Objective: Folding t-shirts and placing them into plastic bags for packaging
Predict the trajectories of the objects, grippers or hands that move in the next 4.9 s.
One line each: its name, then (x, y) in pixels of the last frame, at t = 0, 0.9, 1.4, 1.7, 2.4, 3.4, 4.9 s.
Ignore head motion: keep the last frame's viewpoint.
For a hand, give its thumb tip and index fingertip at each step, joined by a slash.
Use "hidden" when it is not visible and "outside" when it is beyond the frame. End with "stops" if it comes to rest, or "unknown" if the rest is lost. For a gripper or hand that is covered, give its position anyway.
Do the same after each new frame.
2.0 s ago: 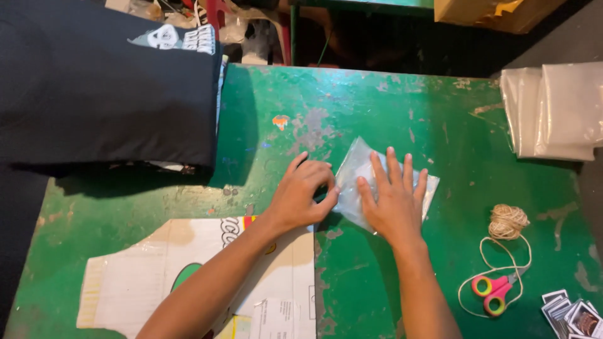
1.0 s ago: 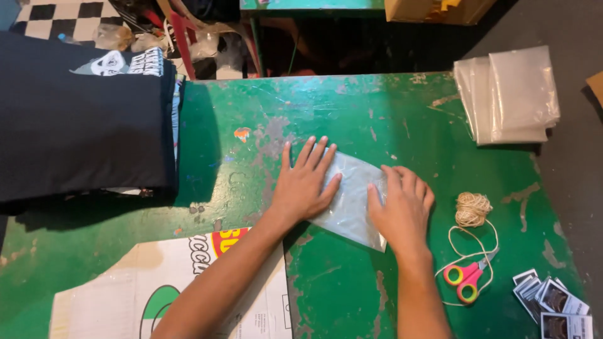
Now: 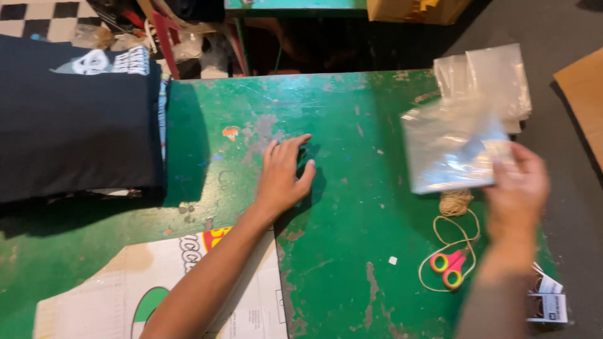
clear plastic bag: (455, 146) (490, 197) stops
white printed cardboard folding template: (171, 294) (171, 294) (185, 314) (182, 324) (329, 186) (317, 149) (322, 148)
left hand: (311, 164)/(309, 137) (317, 168)/(319, 153) (226, 238)/(221, 214) (206, 265)/(192, 237) (246, 266)/(245, 244) (232, 264)/(236, 248) (129, 260)/(137, 246)
right hand: (492, 161)/(510, 147) (404, 217)/(410, 193) (343, 245)/(341, 227) (257, 337)/(240, 296) (362, 224)/(371, 202) (347, 193)/(352, 176) (378, 255)/(383, 253)

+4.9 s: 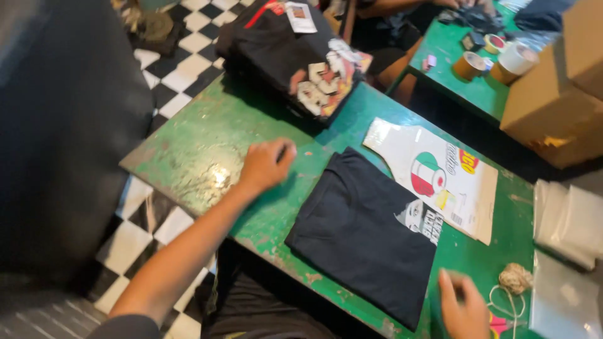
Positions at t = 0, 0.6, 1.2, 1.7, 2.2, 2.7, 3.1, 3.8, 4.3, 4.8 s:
black t-shirt with white face print: (367, 231) (339, 222) (314, 205) (321, 205) (321, 207) (322, 208) (326, 207) stops
left hand: (292, 150)/(293, 148) (300, 186)/(299, 162) (266, 161)/(271, 148) (250, 142)/(278, 149) (264, 159)/(269, 147) (282, 189)/(275, 157) (286, 199)/(287, 155) (283, 202)/(293, 158) (283, 208)/(298, 161) (275, 208)/(298, 165)
right hand: (440, 274)/(439, 280) (391, 216)/(417, 202) (249, 237)/(280, 193) (242, 217)/(268, 177) (271, 194)/(279, 176) (283, 199)/(289, 174) (297, 184)/(295, 184) (293, 181)/(296, 183) (301, 183)/(305, 181) (304, 186)/(310, 177)

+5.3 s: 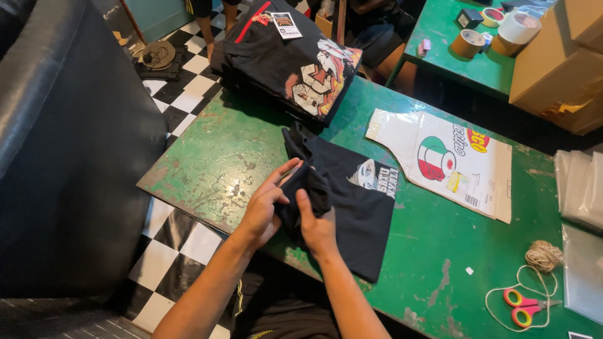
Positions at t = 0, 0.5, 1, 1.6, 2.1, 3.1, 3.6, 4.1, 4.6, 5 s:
black t-shirt with white face print: (339, 203) (339, 203) (334, 203) (331, 202) (328, 202) stops
left hand: (285, 202)/(296, 161) (288, 210)/(297, 162) (274, 203)/(282, 160) (266, 207)/(275, 162) (271, 206)/(278, 165) (273, 197)/(279, 163) (273, 196)/(281, 163) (273, 198)/(280, 162) (283, 192)/(280, 162) (274, 192)/(277, 160)
right hand: (300, 190)/(311, 178) (299, 192)/(314, 172) (269, 214)/(299, 168) (273, 209)/(287, 171) (284, 182)/(298, 167) (274, 195)/(283, 165) (290, 204)/(289, 165) (293, 199)/(285, 165) (299, 198)/(296, 163) (310, 180)/(314, 164)

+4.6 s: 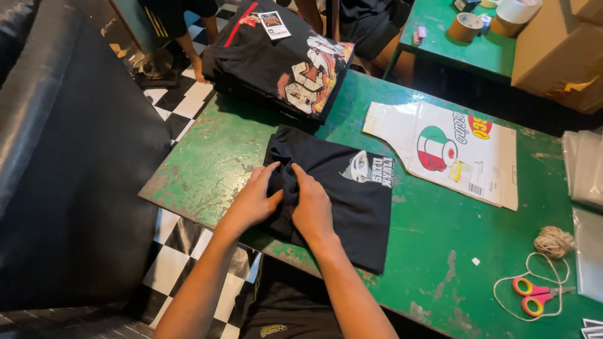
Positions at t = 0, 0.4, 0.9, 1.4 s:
black t-shirt with white face print: (328, 198) (328, 200) (372, 202) (389, 218)
left hand: (285, 193)/(281, 164) (276, 194)/(277, 162) (266, 189)/(269, 157) (262, 194)/(264, 165)
right hand: (301, 199)/(295, 164) (311, 180)/(313, 164) (452, 190)/(452, 187) (525, 258)/(554, 270)

